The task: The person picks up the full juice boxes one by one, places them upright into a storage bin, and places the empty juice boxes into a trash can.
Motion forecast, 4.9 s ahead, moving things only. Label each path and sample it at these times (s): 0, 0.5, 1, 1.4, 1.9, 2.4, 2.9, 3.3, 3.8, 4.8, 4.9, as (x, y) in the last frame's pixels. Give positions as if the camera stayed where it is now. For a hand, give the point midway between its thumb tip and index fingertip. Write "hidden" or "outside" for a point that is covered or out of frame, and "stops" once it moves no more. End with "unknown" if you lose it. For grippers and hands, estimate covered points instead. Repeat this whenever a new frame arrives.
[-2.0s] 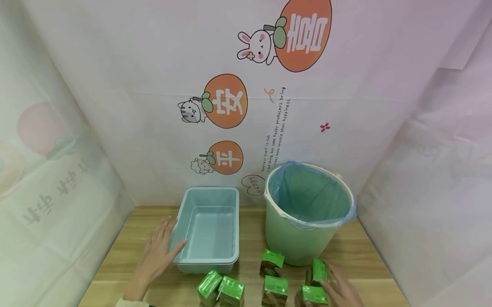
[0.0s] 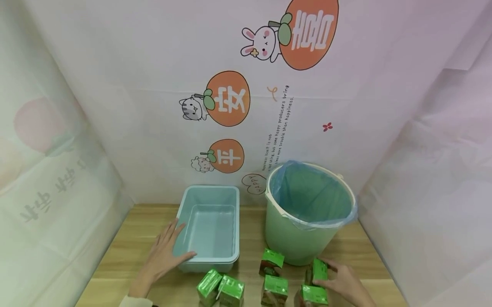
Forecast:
green juice box: (317, 272) (318, 272) (323, 268) (322, 263) (315, 257) (304, 253) (283, 252) (267, 252) (248, 243) (212, 226) (211, 225)
right hand: (321, 270) (322, 270) (328, 261) (327, 252) (322, 247) (309, 244) (284, 246) (267, 243) (248, 236) (214, 218) (211, 217)

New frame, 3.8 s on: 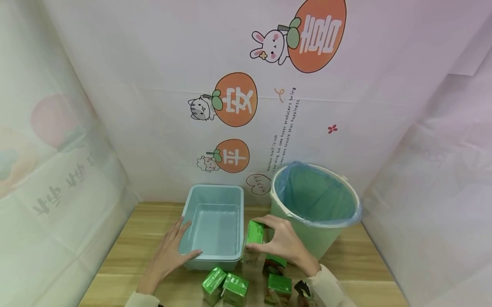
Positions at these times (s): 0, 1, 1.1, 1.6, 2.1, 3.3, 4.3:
green juice box: (254, 241) (219, 224) (217, 223) (207, 223) (201, 229) (192, 237) (189, 241)
right hand: (253, 234) (220, 216) (217, 216) (208, 216) (201, 221) (191, 234) (190, 240)

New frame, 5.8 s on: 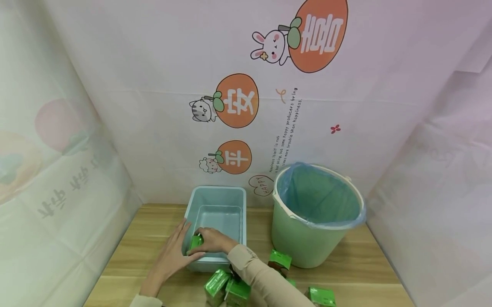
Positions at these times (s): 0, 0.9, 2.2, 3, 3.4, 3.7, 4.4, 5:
right hand: (196, 244) (209, 241) (251, 254) (271, 269) (277, 270) (280, 269) (281, 266) (280, 264)

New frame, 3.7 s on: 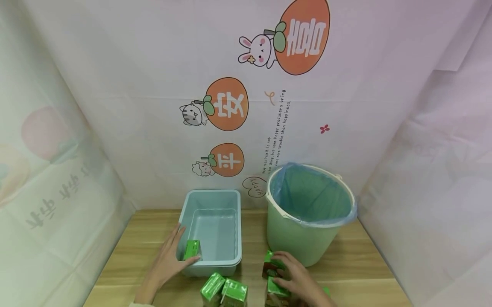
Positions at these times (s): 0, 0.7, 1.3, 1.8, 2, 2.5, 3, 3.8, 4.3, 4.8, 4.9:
green juice box: (271, 265) (271, 265) (272, 264) (272, 264) (272, 264) (272, 263) (274, 264) (274, 257) (268, 255) (255, 246) (252, 244)
right hand: (275, 269) (276, 266) (275, 264) (274, 262) (275, 262) (276, 262) (278, 262) (277, 251) (270, 246) (256, 237) (252, 234)

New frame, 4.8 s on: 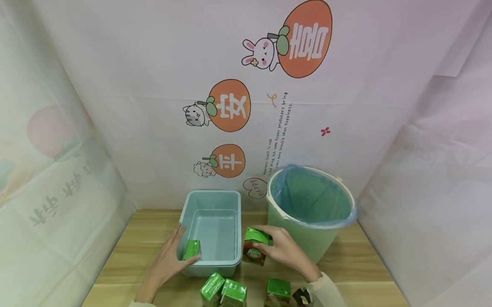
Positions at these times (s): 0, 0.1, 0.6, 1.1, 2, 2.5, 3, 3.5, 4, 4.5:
green juice box: (257, 245) (254, 243) (246, 236) (238, 231) (221, 233) (218, 237) (218, 242) (217, 247) stops
right hand: (256, 237) (253, 235) (246, 227) (238, 223) (221, 225) (218, 231) (218, 238) (219, 243) (220, 246) (222, 246)

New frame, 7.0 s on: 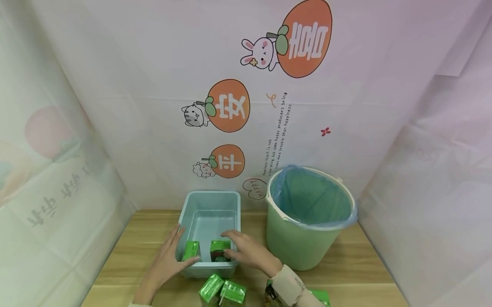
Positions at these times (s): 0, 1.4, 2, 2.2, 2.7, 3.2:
right hand: (227, 243) (249, 258) (257, 269) (259, 278) (266, 287) (272, 289)

